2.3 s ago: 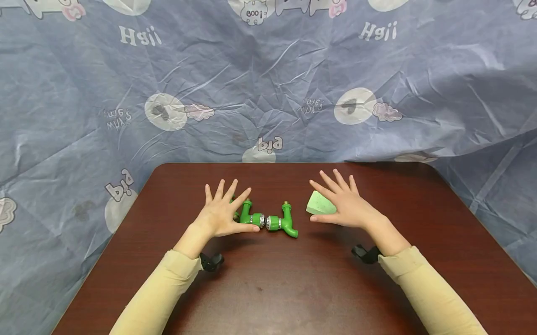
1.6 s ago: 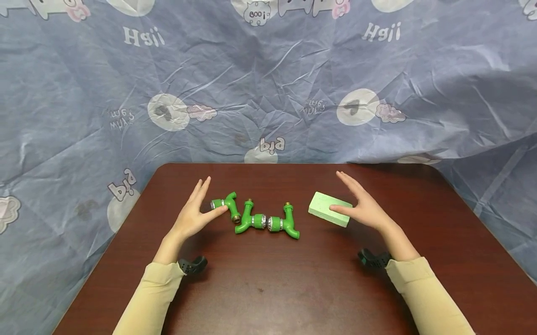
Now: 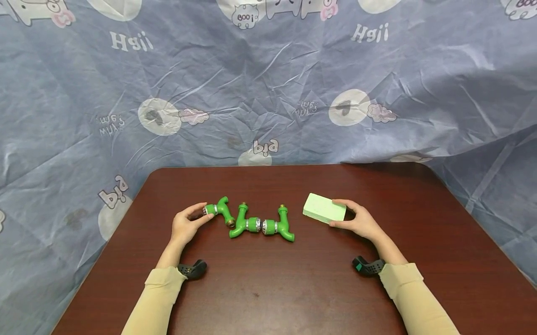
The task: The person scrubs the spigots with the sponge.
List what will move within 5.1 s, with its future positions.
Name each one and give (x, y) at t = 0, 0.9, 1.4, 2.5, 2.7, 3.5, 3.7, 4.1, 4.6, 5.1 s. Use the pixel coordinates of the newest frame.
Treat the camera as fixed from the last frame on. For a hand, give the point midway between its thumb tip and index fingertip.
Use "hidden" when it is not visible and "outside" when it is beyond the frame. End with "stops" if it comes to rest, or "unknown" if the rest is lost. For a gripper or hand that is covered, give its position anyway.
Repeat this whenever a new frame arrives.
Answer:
green plastic spigot: (221, 208) (224, 195) (245, 186) (256, 191) (256, 193) (255, 196) (280, 213) (281, 214) (264, 192) (260, 187)
light green sponge: (325, 209) (317, 193) (301, 181) (283, 201) (283, 195) (281, 191) (279, 190) (279, 190) (291, 186) (298, 184)
left hand: (214, 209) (217, 198) (237, 188) (253, 192) (256, 193) (261, 198) (263, 199) (263, 199) (257, 193) (251, 190)
right hand: (338, 212) (331, 196) (317, 184) (299, 203) (300, 200) (298, 196) (296, 197) (297, 197) (309, 190) (315, 189)

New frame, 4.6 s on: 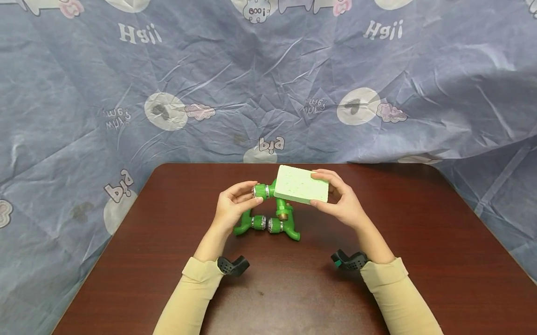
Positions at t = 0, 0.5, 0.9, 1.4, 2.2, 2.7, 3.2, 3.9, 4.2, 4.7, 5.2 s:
light green sponge: (301, 185) (308, 184) (308, 184) (307, 186) (306, 185) (306, 186) (307, 187) (314, 186) (315, 185) (309, 191) (298, 199)
right hand: (318, 190) (325, 188) (324, 189) (323, 188) (323, 188) (322, 188) (323, 189) (331, 188) (330, 187) (325, 195) (315, 204)

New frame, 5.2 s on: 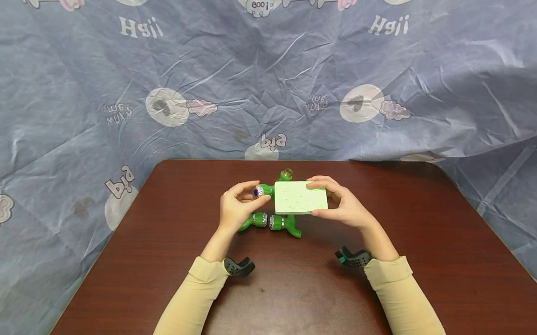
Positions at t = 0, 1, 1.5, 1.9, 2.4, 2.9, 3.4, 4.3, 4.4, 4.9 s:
green plastic spigot: (271, 190) (268, 189) (268, 189) (272, 188) (269, 190) (263, 192) (260, 189) (265, 182) (265, 183) (266, 187)
light green sponge: (300, 197) (297, 196) (299, 189) (301, 177) (291, 181) (289, 183) (289, 183) (295, 188) stops
left hand: (270, 190) (270, 189) (269, 188) (272, 191) (271, 191) (273, 192) (266, 188) (254, 179) (256, 179) (266, 188)
right hand: (317, 202) (311, 200) (316, 195) (316, 184) (304, 192) (302, 193) (303, 193) (310, 195) stops

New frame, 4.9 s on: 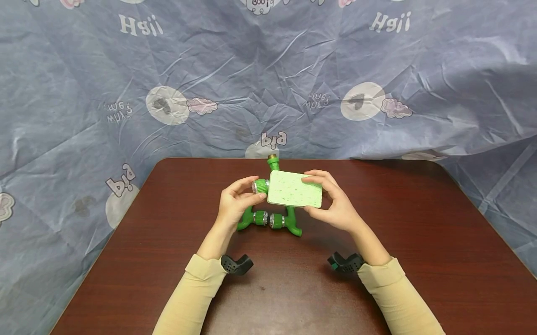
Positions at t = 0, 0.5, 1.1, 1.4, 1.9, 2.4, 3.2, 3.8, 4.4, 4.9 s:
green plastic spigot: (266, 185) (268, 186) (266, 186) (266, 187) (267, 188) (269, 192) (270, 185) (268, 179) (271, 186) (283, 202)
light green sponge: (294, 189) (298, 192) (295, 193) (296, 194) (297, 194) (300, 191) (301, 183) (317, 174) (314, 177) (302, 180)
left hand: (266, 186) (266, 186) (269, 187) (270, 187) (272, 190) (273, 194) (271, 190) (264, 190) (273, 198) (285, 207)
right hand: (311, 196) (315, 196) (310, 199) (307, 200) (309, 199) (311, 196) (313, 189) (329, 180) (326, 182) (313, 186)

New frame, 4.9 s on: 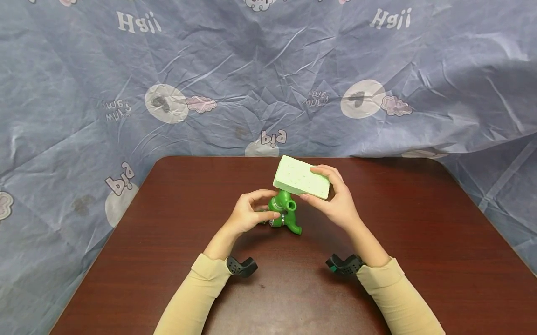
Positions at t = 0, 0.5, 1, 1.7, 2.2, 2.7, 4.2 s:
green plastic spigot: (283, 201) (287, 210) (286, 204) (273, 191) (273, 185) (266, 177) (272, 193)
light green sponge: (302, 179) (303, 178) (311, 170) (307, 182) (311, 192) (316, 183) (305, 191)
left hand: (285, 206) (290, 212) (285, 211) (277, 202) (275, 196) (267, 186) (276, 193)
right hand: (313, 184) (315, 185) (324, 176) (319, 188) (323, 195) (328, 188) (317, 194)

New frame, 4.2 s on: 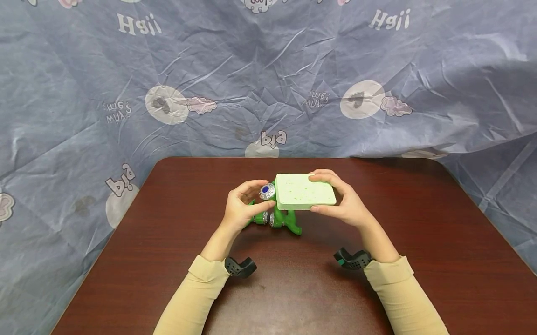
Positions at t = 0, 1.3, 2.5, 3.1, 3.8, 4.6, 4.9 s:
green plastic spigot: (272, 194) (272, 197) (273, 195) (253, 189) (237, 190) (228, 200) (223, 197)
light green sponge: (305, 192) (305, 192) (310, 181) stops
left hand: (276, 194) (279, 194) (277, 193) (254, 183) (229, 184) (217, 196) (215, 194)
right hand: (317, 195) (317, 196) (322, 186) stops

